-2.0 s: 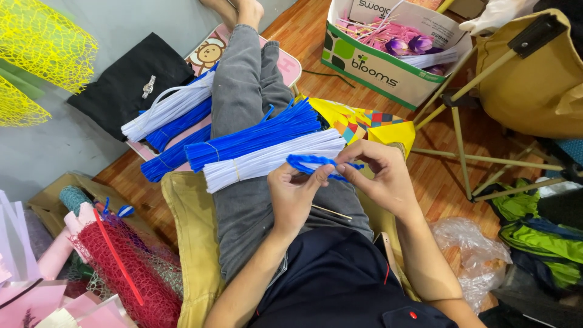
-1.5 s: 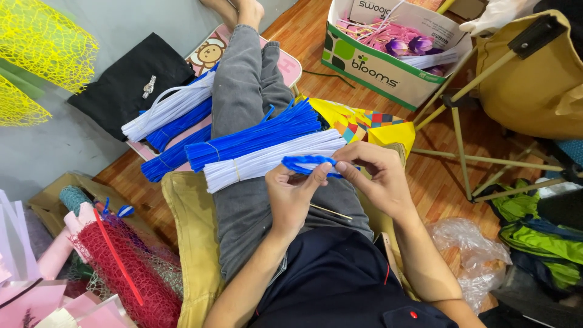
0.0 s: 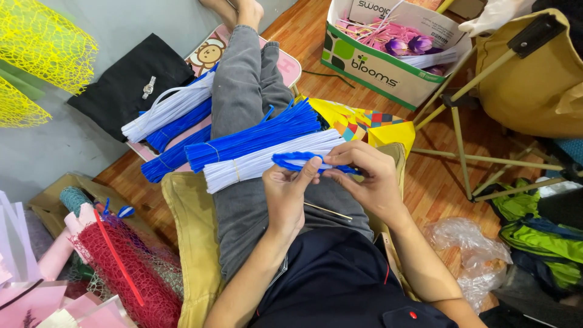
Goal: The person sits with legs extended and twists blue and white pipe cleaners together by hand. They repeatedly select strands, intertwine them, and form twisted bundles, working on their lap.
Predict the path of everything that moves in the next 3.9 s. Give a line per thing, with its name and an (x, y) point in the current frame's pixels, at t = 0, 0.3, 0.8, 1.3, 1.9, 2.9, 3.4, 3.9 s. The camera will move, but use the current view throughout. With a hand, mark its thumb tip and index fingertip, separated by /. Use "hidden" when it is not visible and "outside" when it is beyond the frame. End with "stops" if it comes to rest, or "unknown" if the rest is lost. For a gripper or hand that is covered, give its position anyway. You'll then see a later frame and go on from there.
twisted blue and white pipe cleaner petal: (305, 162) (309, 162) (308, 164) (295, 159) (296, 159) (292, 164) stops
left hand: (322, 156)/(317, 163) (327, 159)/(322, 157) (323, 157)/(322, 157) (305, 152)/(302, 148) (313, 150)/(308, 148) (314, 156)/(311, 157) (312, 155)/(309, 157) (311, 154)/(306, 164)
right hand: (320, 169)/(325, 163) (327, 169)/(331, 166) (327, 169)/(330, 167) (337, 157)/(336, 155) (332, 166)/(321, 167) (320, 157)/(317, 158) (308, 171)/(313, 173) (311, 172)/(311, 161)

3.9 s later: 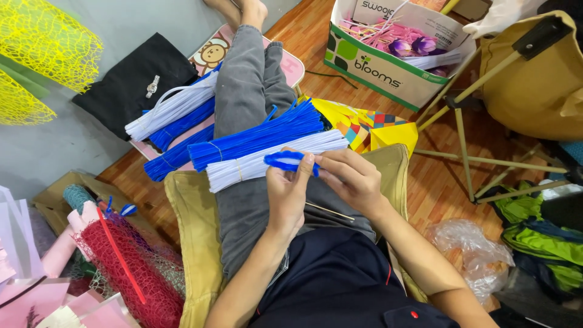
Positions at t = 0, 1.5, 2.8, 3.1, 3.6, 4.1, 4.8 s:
twisted blue and white pipe cleaner petal: (291, 162) (333, 166) (336, 161) (333, 159) (337, 158) (371, 119) hidden
left hand: (313, 153)/(308, 163) (326, 161)/(330, 170) (335, 169)/(329, 179) (328, 164)/(328, 177) (332, 161)/(331, 168) (282, 149)/(255, 129) (280, 148)/(265, 128)
right hand: (313, 171)/(314, 160) (328, 166)/(323, 153) (345, 136)/(326, 136) (350, 154)/(322, 153) (348, 143)/(340, 159) (373, 118)/(374, 116) (338, 118)/(330, 116)

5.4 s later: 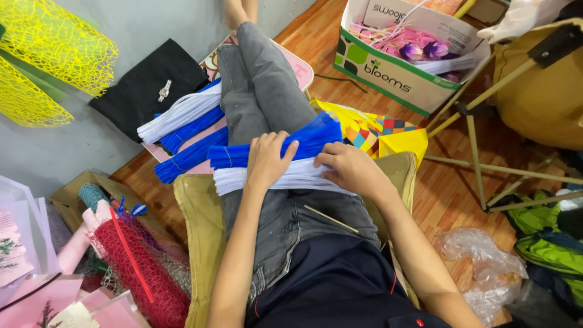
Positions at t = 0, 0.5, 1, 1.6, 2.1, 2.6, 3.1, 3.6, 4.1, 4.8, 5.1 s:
blue and white pipe cleaner pair: hidden hidden hidden hidden (348, 157) (344, 169) (298, 161) (310, 131) (354, 85) (277, 164) (261, 169)
single blue pipe cleaner: hidden hidden hidden hidden hidden (325, 151) (289, 144) (301, 154) (307, 163) (302, 172) (298, 172)
left hand: (299, 145)/(289, 139) (304, 194)/(293, 134) (300, 189)/(294, 135) (302, 187)/(294, 135) (302, 188)/(292, 134) (303, 186)/(286, 134) (291, 145)/(297, 139) (336, 170)/(334, 164) (322, 159)/(310, 157) (260, 152)/(272, 133) (240, 149)/(257, 149)
right hand: (324, 175)/(319, 166) (317, 157)/(315, 157) (317, 154)/(315, 147) (313, 155)/(310, 148) (354, 155)/(355, 158) (391, 172)/(389, 174) (342, 170)/(345, 170) (364, 152)/(362, 153) (410, 141)/(409, 141) (329, 195)/(329, 191) (313, 211)/(305, 208)

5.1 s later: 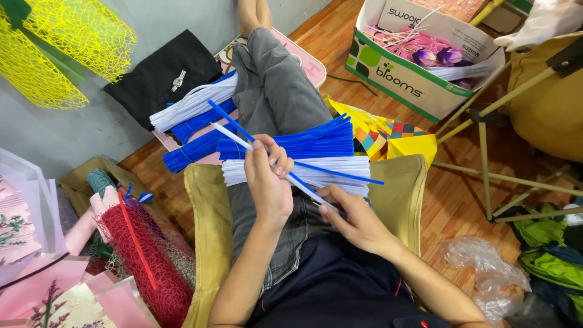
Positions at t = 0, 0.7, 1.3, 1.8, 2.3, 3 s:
blue and white pipe cleaner pair: (275, 162) (263, 164) (259, 167) (256, 172) (353, 195) (358, 187)
left hand: (256, 141)/(272, 142) (232, 136)/(252, 136) (219, 134)/(239, 141) (217, 130)/(236, 140) (348, 165)/(360, 178) (363, 183)/(378, 180)
right hand: (323, 207)/(315, 204) (321, 213)/(320, 217) (322, 209)/(324, 219) (331, 211)/(325, 205) (364, 175)/(365, 174) (372, 166)/(373, 156)

